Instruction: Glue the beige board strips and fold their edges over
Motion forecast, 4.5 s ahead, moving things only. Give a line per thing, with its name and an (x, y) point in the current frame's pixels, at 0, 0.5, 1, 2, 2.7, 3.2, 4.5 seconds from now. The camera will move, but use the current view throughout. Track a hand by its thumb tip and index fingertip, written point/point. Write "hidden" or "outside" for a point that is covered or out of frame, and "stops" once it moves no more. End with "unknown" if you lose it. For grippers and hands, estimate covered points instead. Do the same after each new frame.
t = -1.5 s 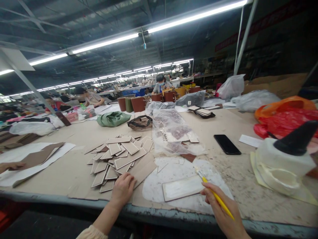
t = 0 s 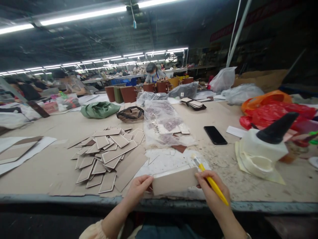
yellow-handled glue brush: (211, 181) (208, 174) (202, 174) (200, 174) stops
left hand: (154, 178)/(155, 186) (153, 188)/(158, 190) stops
right hand: (198, 175)/(201, 177) (197, 171)/(200, 172) (192, 170)/(196, 172) (191, 170)/(194, 172) stops

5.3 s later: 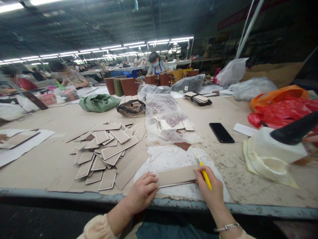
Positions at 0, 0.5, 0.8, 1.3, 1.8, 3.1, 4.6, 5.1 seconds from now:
yellow-handled glue brush: (205, 175) (205, 174) (205, 175) (205, 174) (206, 175) (203, 177) (192, 180) (191, 178)
left hand: (156, 188)/(160, 190) (156, 188)/(160, 190) (156, 189)/(160, 190) (156, 188)/(160, 189) (156, 188)/(160, 189) (156, 187)/(159, 190) (157, 186)/(158, 190) (181, 203)/(183, 180)
right hand: (197, 170)/(198, 173) (197, 170)/(198, 172) (197, 170)/(198, 172) (197, 170)/(198, 173) (197, 171)/(198, 172) (197, 172)/(197, 174) (185, 188)/(186, 177) (184, 186)/(185, 177)

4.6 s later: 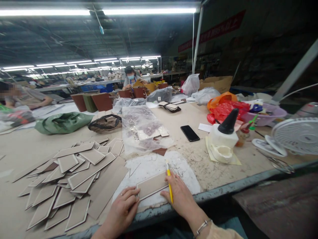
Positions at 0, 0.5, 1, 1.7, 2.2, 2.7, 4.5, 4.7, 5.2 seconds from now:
yellow-handled glue brush: (169, 183) (169, 181) (158, 191) (185, 174) (185, 187) (186, 178) (249, 159) (239, 156) (241, 155)
beige board strip: (153, 185) (154, 184) (157, 182) (155, 183) (160, 202) (105, 172) (55, 169) stops
cream rectangular panel: (153, 186) (153, 186) (153, 186) (157, 187) (159, 209) (100, 176) hidden hidden hidden
cream rectangular panel: hidden hidden hidden hidden hidden hidden (156, 166) (153, 179) (154, 186)
left hand: (137, 201)/(139, 204) (162, 209)/(162, 186) (146, 204)/(147, 188) (148, 192)/(144, 190) (149, 208)/(142, 215) (84, 185)/(91, 186) (144, 167)/(138, 160) (142, 182)/(134, 171) (139, 191)/(134, 180)
right hand: (165, 193)/(164, 181) (165, 192)/(164, 181) (153, 211)/(154, 193) (180, 176)/(180, 171) (178, 185)/(178, 185) (177, 185)/(178, 181) (244, 151)/(238, 157) (235, 148)/(230, 155) (235, 149)/(231, 156)

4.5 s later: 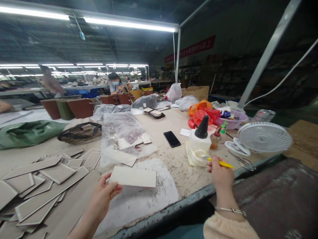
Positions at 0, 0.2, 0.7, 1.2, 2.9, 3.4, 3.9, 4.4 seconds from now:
yellow-handled glue brush: (219, 162) (212, 159) (213, 158) (218, 161) (214, 162) (138, 198) (127, 202) (144, 193)
cream rectangular panel: (133, 177) (130, 192) (131, 200) (131, 205) stops
left hand: (119, 180)/(114, 172) (117, 198)/(109, 186) (112, 210)/(110, 196) (108, 222)/(113, 209) unknown
right hand: (214, 154)/(211, 160) (207, 152)/(205, 159) (208, 153)/(206, 159) (211, 155)/(210, 163) (207, 157)/(204, 159) (132, 196)/(133, 199) (121, 200)/(124, 205) (137, 191)/(140, 197)

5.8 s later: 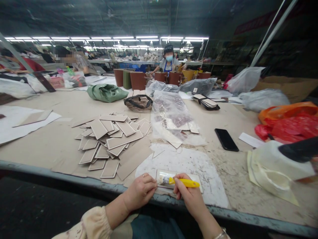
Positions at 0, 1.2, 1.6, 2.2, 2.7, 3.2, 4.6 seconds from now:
yellow-handled glue brush: (181, 182) (223, 187) (221, 187) (253, 188) (245, 189) (238, 189) (223, 188)
beige board strip: hidden hidden hidden (135, 156) (135, 158) (136, 164) (185, 178)
left hand: (155, 187)/(159, 190) (156, 186)/(158, 190) (155, 187)/(158, 190) (136, 178)/(138, 166) (127, 174)/(126, 168) (126, 171)/(128, 169) (154, 184)/(161, 184)
right hand: (176, 177)/(174, 182) (216, 182)/(215, 188) (214, 182)/(214, 188) (242, 181)/(242, 180) (234, 180)/(230, 181) (228, 184)/(222, 176) (209, 182)/(215, 187)

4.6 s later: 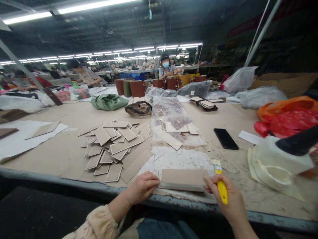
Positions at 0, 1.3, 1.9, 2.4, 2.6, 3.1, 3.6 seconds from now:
yellow-handled glue brush: (221, 185) (211, 184) (210, 184) (209, 184) stops
right hand: (207, 179)/(214, 184) (200, 179)/(205, 186) (199, 179)/(204, 186) stops

